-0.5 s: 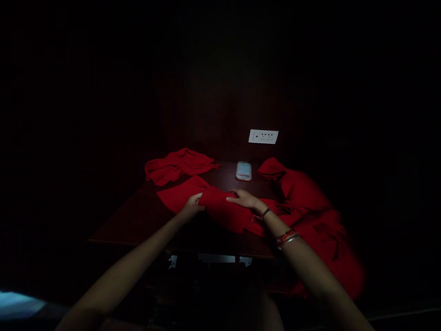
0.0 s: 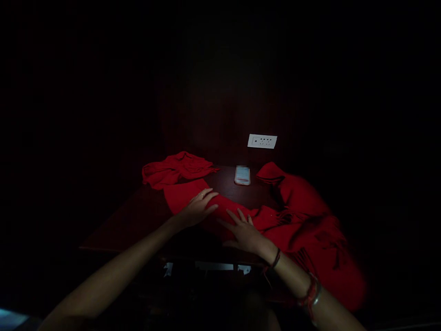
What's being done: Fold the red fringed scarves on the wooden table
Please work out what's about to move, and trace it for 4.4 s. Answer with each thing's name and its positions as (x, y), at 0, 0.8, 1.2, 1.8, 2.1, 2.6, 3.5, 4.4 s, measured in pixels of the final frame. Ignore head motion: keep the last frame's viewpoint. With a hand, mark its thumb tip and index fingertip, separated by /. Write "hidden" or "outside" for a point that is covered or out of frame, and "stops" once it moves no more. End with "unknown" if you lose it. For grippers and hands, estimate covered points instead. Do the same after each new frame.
red fringed scarf: (224, 210) (228, 219) (228, 218) (226, 217) (225, 221) (227, 220) (220, 215) (218, 209)
left hand: (209, 206)/(212, 198) (202, 215)/(205, 200) (192, 220)/(202, 200) (212, 242)/(214, 212) (212, 232)/(215, 207) (210, 213)/(203, 190) (202, 203)/(200, 187) (210, 190)/(211, 192)
right hand: (225, 240)/(222, 216) (265, 229)/(261, 229) (276, 221)/(270, 215) (233, 246)/(229, 228) (246, 236)/(237, 226) (266, 211)/(267, 218) (228, 209)/(226, 194) (229, 204)/(228, 196)

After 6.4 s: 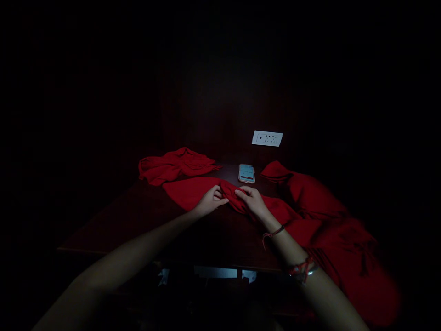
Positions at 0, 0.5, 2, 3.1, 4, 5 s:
red fringed scarf: (231, 195) (230, 197) (224, 196) (234, 212) (229, 204) (220, 208)
left hand: (228, 201)/(224, 195) (228, 200)/(224, 193) (214, 200)/(208, 199) (235, 192)/(232, 182) (217, 197)/(222, 190) (201, 197)/(207, 188)
right hand: (236, 191)/(235, 195) (234, 191)/(233, 195) (232, 226)/(227, 210) (270, 210)/(266, 209) (240, 206)/(235, 190) (216, 208)/(207, 200)

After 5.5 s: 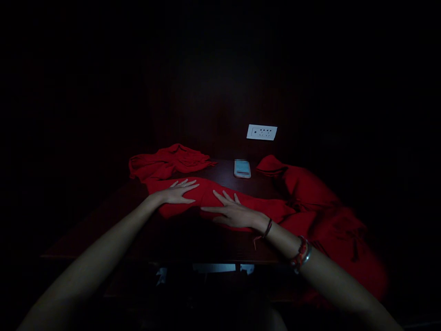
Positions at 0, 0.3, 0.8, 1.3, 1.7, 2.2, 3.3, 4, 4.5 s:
red fringed scarf: (220, 200) (225, 206) (226, 210) (224, 209) (226, 209) (230, 208) (229, 210) (228, 210) (227, 207)
left hand: (193, 202)/(198, 185) (208, 181)/(212, 176) (214, 202)/(213, 187) (212, 194)/(210, 181) (256, 204)/(253, 204) (253, 187)/(250, 193) (248, 197)/(251, 194) (242, 217)/(248, 193) (231, 202)/(240, 198)
right hand: (214, 222)/(206, 208) (262, 203)/(257, 189) (265, 203)/(269, 207) (263, 203)/(264, 203) (269, 204)/(266, 203) (269, 189)/(269, 195) (279, 228)/(268, 214) (290, 228)/(284, 230) (251, 223)/(241, 218)

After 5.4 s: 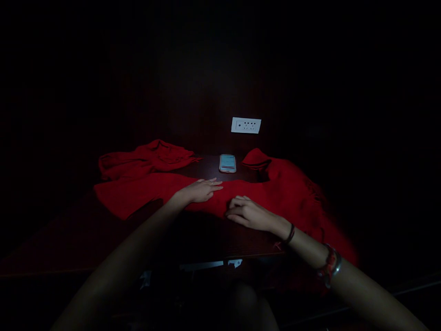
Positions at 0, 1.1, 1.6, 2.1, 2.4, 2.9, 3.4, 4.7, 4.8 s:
red fringed scarf: (212, 202) (214, 195) (217, 200) (216, 201) (206, 198) (191, 197) (186, 199) stops
left hand: (212, 193)/(223, 188) (223, 208)/(223, 188) (205, 218)/(213, 189) (207, 203)/(211, 183) (197, 187)/(196, 179) (143, 178)/(143, 172) (143, 202)/(148, 178) (138, 232)/(161, 218) (135, 238)/(155, 217)
right hand: (229, 215)/(226, 215) (236, 190)/(234, 180) (258, 219)/(247, 198) (272, 205)/(265, 200) (212, 205)/(213, 186) (195, 187)/(201, 174) (197, 196)/(198, 194) (203, 236)/(189, 221) (201, 240)/(189, 226)

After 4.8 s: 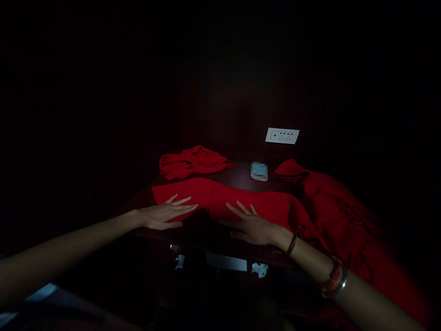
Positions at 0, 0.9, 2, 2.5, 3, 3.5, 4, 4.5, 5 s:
right hand: (233, 236)/(222, 222) (265, 198)/(266, 195) (271, 222)/(266, 222) (242, 191)/(245, 184) (247, 193)/(240, 187) (227, 220)/(224, 202) unknown

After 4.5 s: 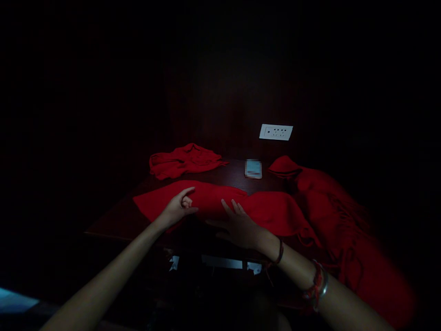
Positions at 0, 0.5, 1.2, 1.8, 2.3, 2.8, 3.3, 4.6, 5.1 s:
red fringed scarf: (219, 203) (221, 203) (222, 206) (220, 204) (221, 205) (226, 205) (228, 209) (221, 175) (216, 201)
left hand: (198, 211)/(194, 190) (201, 218)/(196, 190) (216, 189)/(215, 179) (169, 193)/(163, 184) (183, 185)/(181, 175) (180, 192)/(180, 182) unknown
right hand: (216, 237)/(209, 221) (242, 220)/(238, 201) unknown

